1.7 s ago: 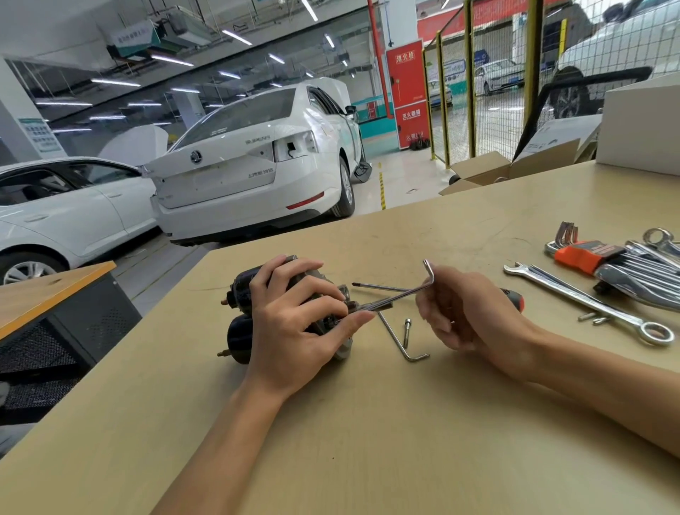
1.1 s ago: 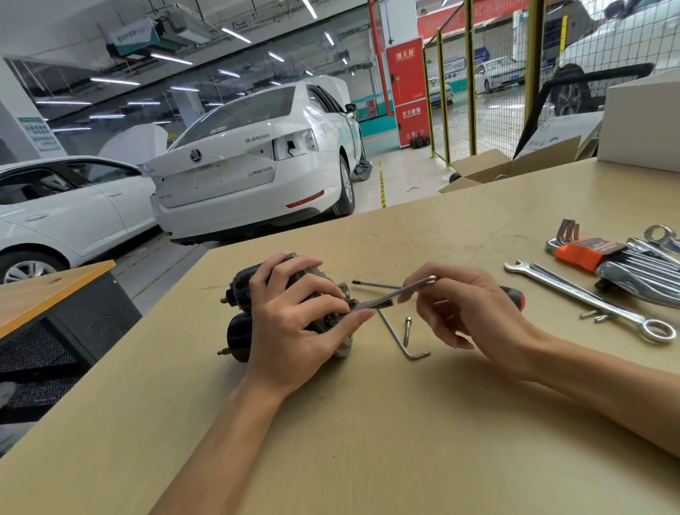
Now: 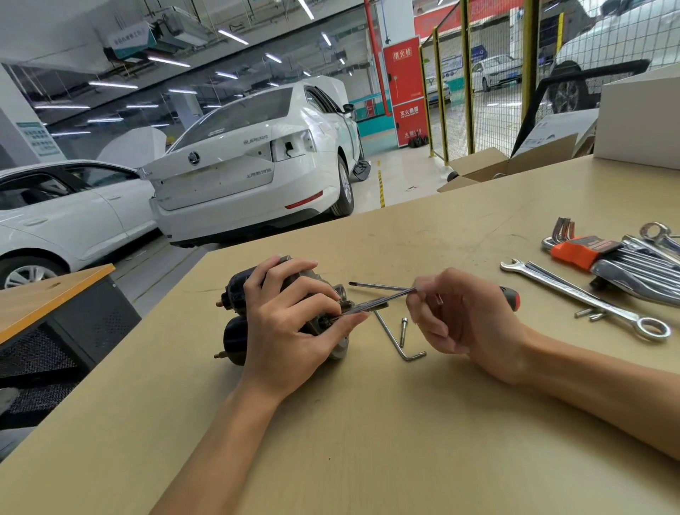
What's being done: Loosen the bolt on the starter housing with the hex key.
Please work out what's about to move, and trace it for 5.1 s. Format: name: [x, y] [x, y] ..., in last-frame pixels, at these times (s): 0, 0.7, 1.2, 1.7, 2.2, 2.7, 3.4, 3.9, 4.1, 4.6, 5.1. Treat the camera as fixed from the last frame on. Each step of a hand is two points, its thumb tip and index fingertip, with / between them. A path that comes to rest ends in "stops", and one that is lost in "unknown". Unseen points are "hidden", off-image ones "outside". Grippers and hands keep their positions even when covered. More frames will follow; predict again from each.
right hand: [420, 287]/[420, 321] [410, 261]/[418, 318] [419, 292]/[397, 307] [408, 261]/[415, 321] [418, 295]/[388, 299] [411, 276]/[393, 290] [418, 292]/[410, 325] [414, 291]/[396, 312] [414, 286]/[389, 297] [414, 266]/[411, 322] [420, 295]/[395, 311]

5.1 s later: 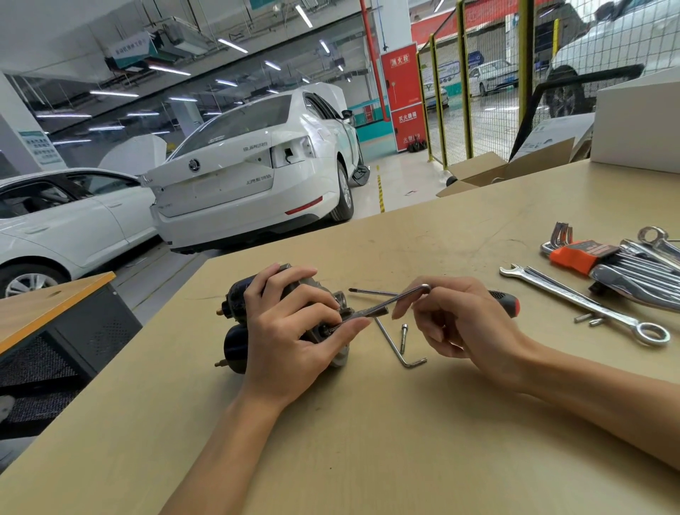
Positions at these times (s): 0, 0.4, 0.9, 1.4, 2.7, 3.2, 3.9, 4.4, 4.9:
right hand: [420, 302]/[395, 319] [417, 290]/[396, 298] [413, 273]/[417, 330] [419, 304]/[399, 322] [410, 278]/[408, 328] [419, 299]/[398, 323] [415, 274]/[394, 304] [414, 264]/[408, 330] [403, 273]/[404, 341]

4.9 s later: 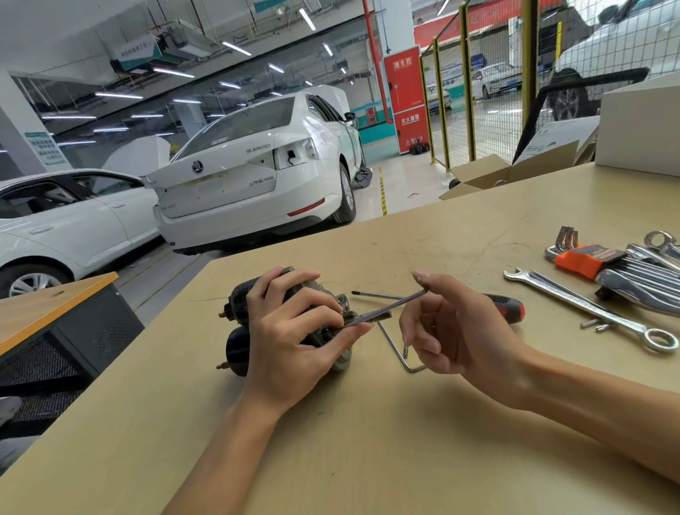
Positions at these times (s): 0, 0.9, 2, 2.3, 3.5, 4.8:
right hand: [407, 276]/[408, 345] [421, 300]/[403, 344] [420, 312]/[392, 326] [416, 289]/[409, 328] [394, 291]/[405, 326] [394, 297]/[431, 326]

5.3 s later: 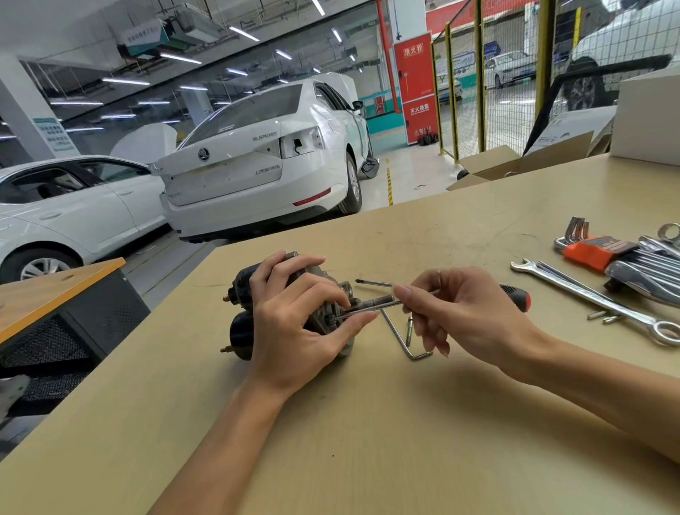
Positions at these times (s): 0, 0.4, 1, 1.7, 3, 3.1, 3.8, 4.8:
right hand: [394, 284]/[406, 310] [389, 291]/[395, 300] [397, 277]/[444, 321] [403, 289]/[414, 329] [404, 258]/[413, 284] [410, 248]/[439, 297] [400, 265]/[418, 314] [409, 250]/[425, 274]

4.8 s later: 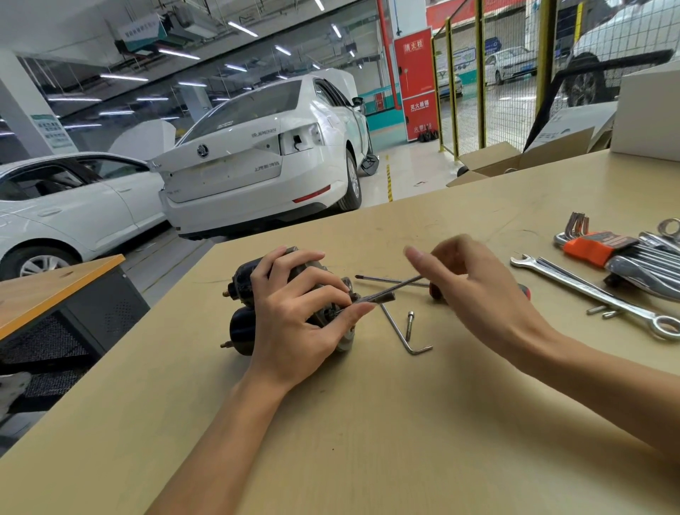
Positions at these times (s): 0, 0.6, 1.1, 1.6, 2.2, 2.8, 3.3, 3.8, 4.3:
right hand: [410, 245]/[426, 269] [399, 269]/[413, 315] [390, 282]/[396, 299] [418, 246]/[432, 305] [410, 258]/[441, 298] [393, 277]/[403, 291] [390, 280]/[400, 286] [412, 243]/[438, 256] [408, 272]/[425, 316]

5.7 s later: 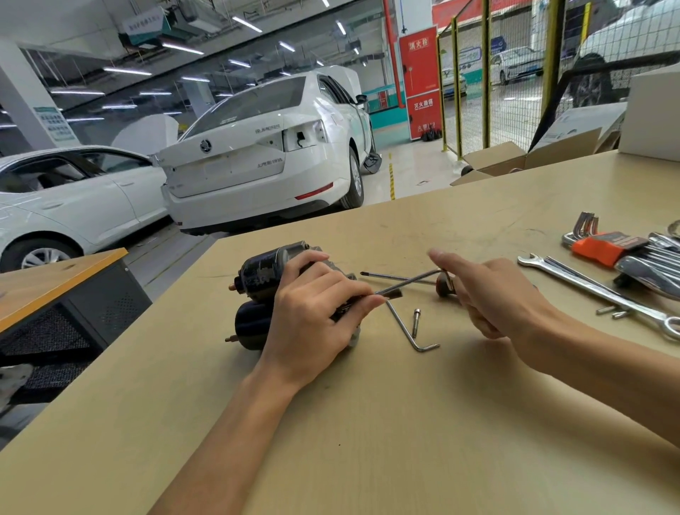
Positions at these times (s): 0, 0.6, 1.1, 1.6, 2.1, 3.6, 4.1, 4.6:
long silver L-shaped hex key: [404, 284] [403, 288] [402, 294] [399, 295] [404, 286] [400, 292] [399, 293] [399, 299]
right hand: [429, 244]/[477, 289] [409, 261]/[418, 295] [401, 276]/[416, 297] [399, 284]/[410, 296] [424, 243]/[458, 294] [401, 282]/[411, 292] [399, 288]/[406, 286] [403, 306]/[405, 302]

